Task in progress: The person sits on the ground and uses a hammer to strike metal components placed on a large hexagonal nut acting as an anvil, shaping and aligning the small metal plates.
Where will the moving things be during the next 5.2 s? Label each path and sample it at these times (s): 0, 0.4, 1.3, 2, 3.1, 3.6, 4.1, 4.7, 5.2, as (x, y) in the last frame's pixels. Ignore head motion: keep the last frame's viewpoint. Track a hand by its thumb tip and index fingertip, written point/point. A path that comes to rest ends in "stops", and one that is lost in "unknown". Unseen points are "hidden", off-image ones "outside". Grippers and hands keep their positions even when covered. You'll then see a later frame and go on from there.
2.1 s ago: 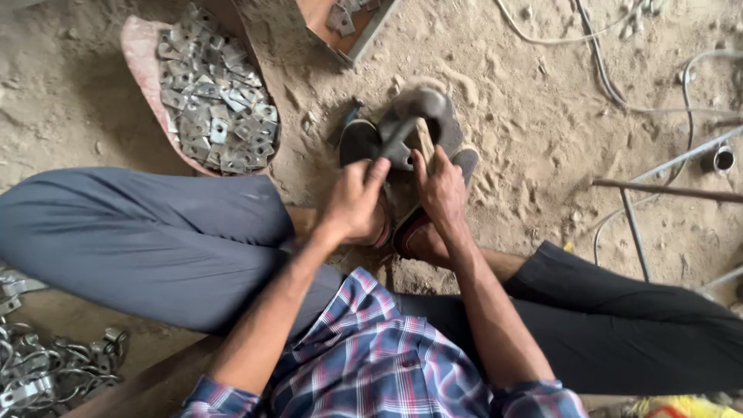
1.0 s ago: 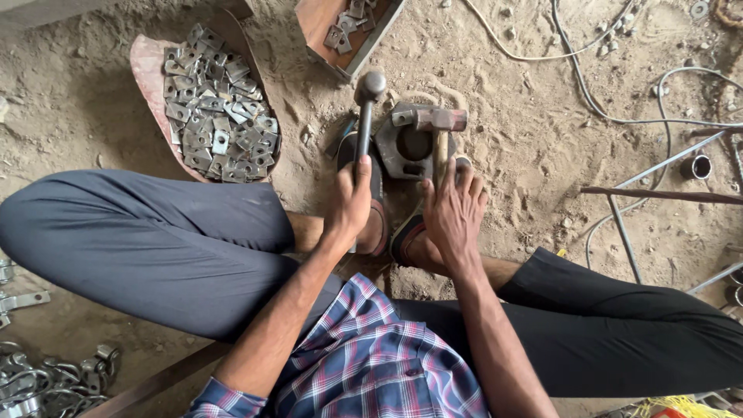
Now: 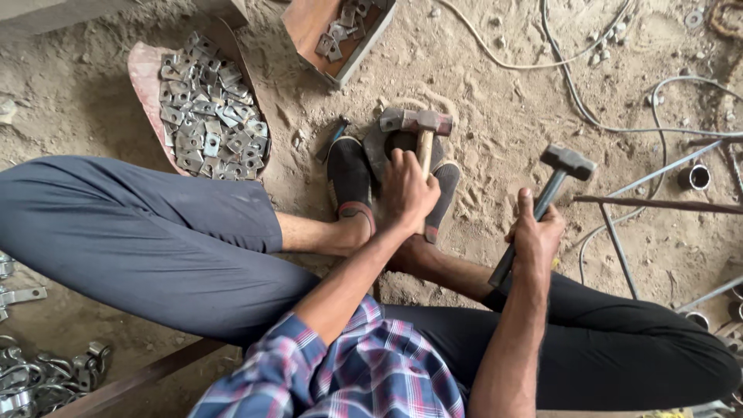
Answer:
wooden-handled hammer: (425, 146) (417, 139) (348, 120) (314, 112) (374, 125) (386, 134) (388, 135) stops
metal-handled hammer: (549, 193) (517, 187) (407, 171) (418, 172) (426, 164) (484, 176) (485, 170) (468, 168) (492, 146)
small metal plate with hole: (391, 122) (391, 122) (391, 122) (399, 113) (416, 113) hidden hidden hidden hidden
left hand: (431, 174)/(414, 163) (410, 150)/(402, 139) (355, 146)/(333, 131) (334, 134)/(325, 136) (383, 153)/(364, 120) (389, 160)/(382, 136) (392, 159)/(381, 139) (392, 159)/(379, 135) (384, 155)/(375, 144)
right hand: (524, 192)/(520, 207) (502, 183)/(499, 207) (411, 189)/(424, 193) (401, 118)/(406, 112) (427, 186)/(432, 190) (482, 200)/(466, 198) (482, 195)/(465, 194) (466, 190)/(451, 190) (489, 172)/(470, 184)

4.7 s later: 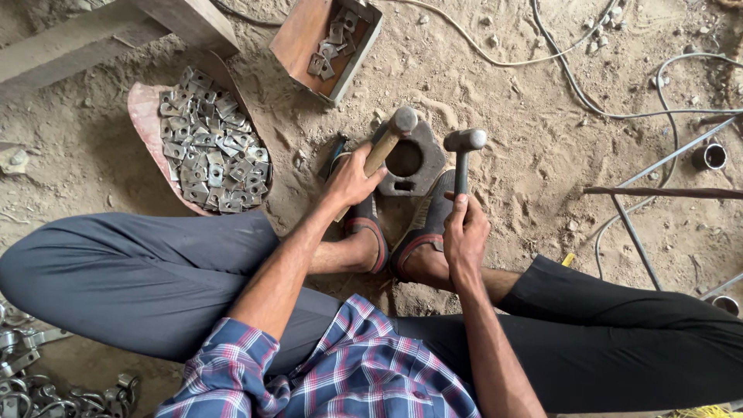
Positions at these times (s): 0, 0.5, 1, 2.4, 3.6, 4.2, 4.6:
metal-handled hammer: (462, 173) (479, 153) (430, 136) (499, 173) (467, 171) (478, 145) (449, 145)
right hand: (462, 196)/(448, 197) (477, 180)/(461, 193) (433, 166)/(437, 175) (498, 201)/(477, 218) (469, 198)/(454, 219) (480, 180)/(468, 194) (449, 172)/(454, 176)

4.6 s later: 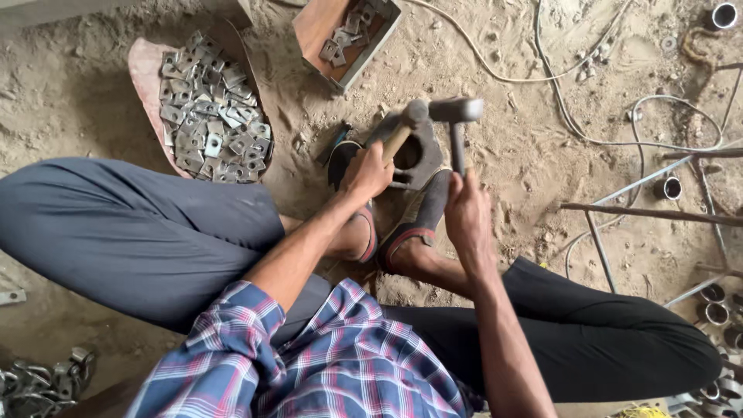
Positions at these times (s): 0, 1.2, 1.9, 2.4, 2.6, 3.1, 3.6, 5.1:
wooden-handled hammer: (396, 139) (367, 122) (362, 120) (365, 120) (367, 122) (374, 122) (388, 130) (403, 151)
metal-handled hammer: (456, 147) (418, 180) (418, 180) (418, 180) (418, 180) (413, 172) (481, 190) (475, 181)
left hand: (389, 162)/(377, 155) (376, 139)/(361, 138) (371, 139)/(361, 139) (373, 139)/(360, 139) (374, 140)/(360, 140) (382, 143)/(367, 143) (395, 155)/(380, 140) (394, 173)/(391, 155)
right hand: (457, 172)/(459, 177) (432, 147)/(443, 134) (426, 126)/(430, 120) (424, 124)/(432, 125) (422, 122)/(430, 121) (410, 183)/(423, 176) (479, 206)/(478, 198) (478, 195)/(473, 198)

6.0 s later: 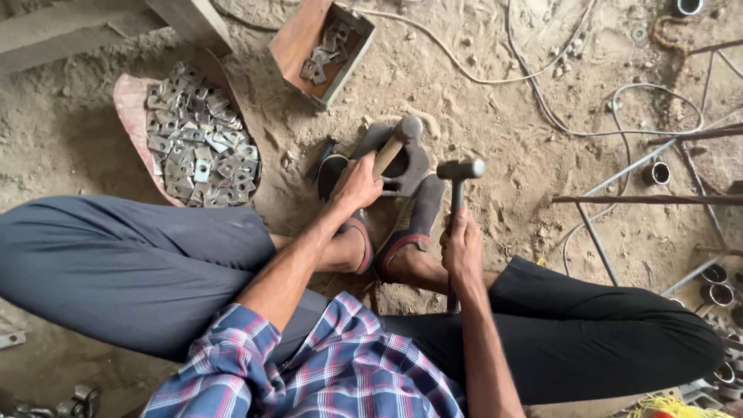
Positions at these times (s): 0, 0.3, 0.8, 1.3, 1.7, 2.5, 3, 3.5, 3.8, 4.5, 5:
wooden-handled hammer: (388, 153) (380, 149) (384, 154) (389, 152) (391, 153) (382, 146) (376, 177) (369, 175) stops
metal-handled hammer: (457, 201) (475, 198) (461, 196) (455, 189) (627, 193) (463, 204) (460, 201) (445, 200) (443, 200) (436, 201) (436, 203)
small metal plate with hole: (402, 130) (402, 130) (402, 130) (402, 130) (402, 130) (402, 130) (402, 130) (406, 126) (401, 110) (385, 99) hidden
left hand: (381, 178)/(375, 157) (380, 174)/(371, 159) (385, 176)/(377, 157) (385, 177)/(376, 159) (385, 175)/(376, 162) (382, 172)/(373, 159) (361, 195)/(361, 185) (400, 131)/(395, 112) (405, 112)/(403, 109) (390, 99)/(388, 94) (348, 72)/(329, 60)
right hand: (465, 211)/(448, 230) (481, 209)/(462, 230) (470, 204)/(451, 224) (461, 197)/(447, 220) (628, 206)/(576, 173) (473, 214)/(455, 234) (470, 211)/(452, 227) (455, 206)/(439, 226) (449, 209)/(436, 232) (441, 212)/(434, 229) (439, 213)/(430, 228)

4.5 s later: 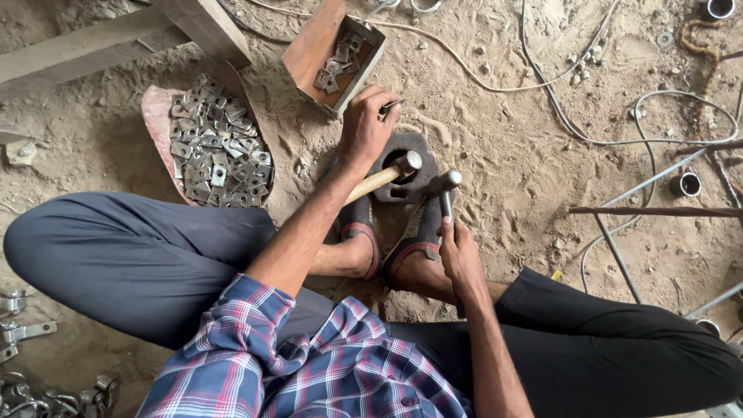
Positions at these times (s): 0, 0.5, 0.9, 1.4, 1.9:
left hand: (399, 106)/(396, 101) (360, 80)/(342, 69) (217, 106)/(216, 93) (237, 122)/(227, 109) (274, 107)/(270, 105)
right hand: (449, 218)/(443, 236) (447, 219)/(439, 235) (433, 222)/(437, 234) (435, 226)/(445, 238) (436, 228)/(446, 242)

